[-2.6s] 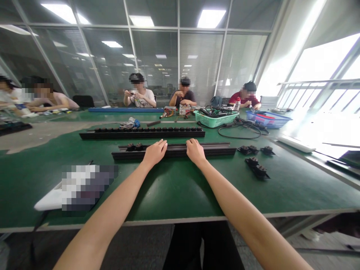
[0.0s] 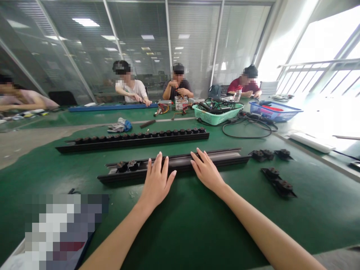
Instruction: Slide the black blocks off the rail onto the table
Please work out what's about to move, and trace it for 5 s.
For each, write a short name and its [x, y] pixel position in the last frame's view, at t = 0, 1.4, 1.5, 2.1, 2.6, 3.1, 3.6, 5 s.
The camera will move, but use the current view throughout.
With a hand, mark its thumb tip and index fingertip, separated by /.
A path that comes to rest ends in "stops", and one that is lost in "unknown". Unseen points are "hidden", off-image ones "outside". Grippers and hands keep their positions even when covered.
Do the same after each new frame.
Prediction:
right hand: [193, 162]/[190, 153] [198, 160]/[191, 154] [199, 160]/[191, 154] [199, 160]/[191, 154] [199, 160]/[192, 154] [199, 159]/[192, 153] [201, 159]/[194, 154] [204, 158]/[197, 153]

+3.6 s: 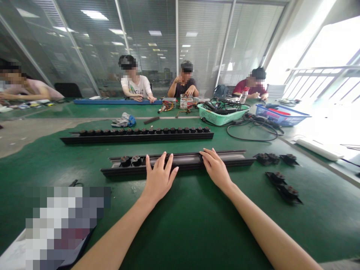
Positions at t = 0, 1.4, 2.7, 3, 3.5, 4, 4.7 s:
black socket block: [205, 157] [207, 158] [210, 158] [210, 157] [209, 154] [213, 153] [216, 156]
right hand: [205, 158]/[198, 153] [208, 158]/[201, 152] [210, 158]/[202, 152] [210, 158]/[203, 153] [210, 153]/[204, 148] [213, 152]/[206, 148] [216, 154]/[209, 151]

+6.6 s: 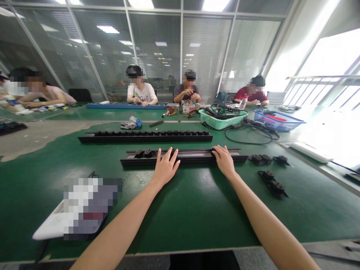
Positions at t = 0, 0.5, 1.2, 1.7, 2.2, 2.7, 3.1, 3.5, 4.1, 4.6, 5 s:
black socket block: [216, 153] [218, 153] [220, 153] [221, 153] [223, 152] [223, 152] [223, 152] [223, 151] [224, 152] [227, 152] [228, 153]
right hand: [214, 150]/[210, 148] [216, 151]/[213, 148] [218, 151]/[215, 148] [219, 151]/[216, 148] [221, 151]/[218, 148] [221, 151]/[218, 149] [221, 151]/[218, 149] [221, 151]/[218, 150] [221, 152]/[219, 150] [223, 152]/[222, 149] [223, 151]/[226, 150]

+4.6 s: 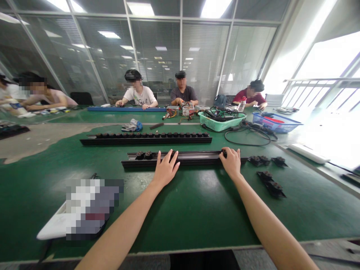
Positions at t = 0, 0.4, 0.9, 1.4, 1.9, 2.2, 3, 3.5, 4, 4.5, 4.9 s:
black socket block: [226, 154] [227, 154] [228, 154] [229, 154] [230, 154] [231, 154] [232, 154] [234, 154] stops
right hand: [222, 153]/[221, 150] [222, 153]/[225, 152] [222, 152]/[226, 154] [223, 153]/[227, 154] [225, 153]/[229, 154] [226, 153]/[230, 154] [228, 152]/[231, 154] [229, 152]/[233, 154] [229, 152]/[234, 154] stops

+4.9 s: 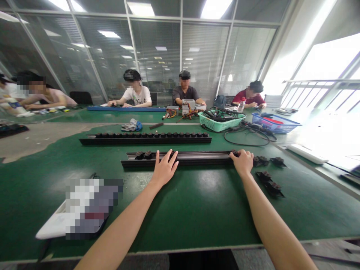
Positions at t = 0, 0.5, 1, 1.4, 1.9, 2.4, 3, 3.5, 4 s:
black socket block: [236, 154] [236, 154] [237, 155] [239, 154] [241, 154] [244, 155] stops
right hand: [231, 152]/[236, 154] [232, 153]/[235, 154] [232, 153]/[236, 154] [234, 153]/[238, 154] [236, 152]/[240, 153] [239, 152]/[242, 153] [239, 152]/[242, 153] [238, 153]/[242, 153] [241, 152]/[244, 152]

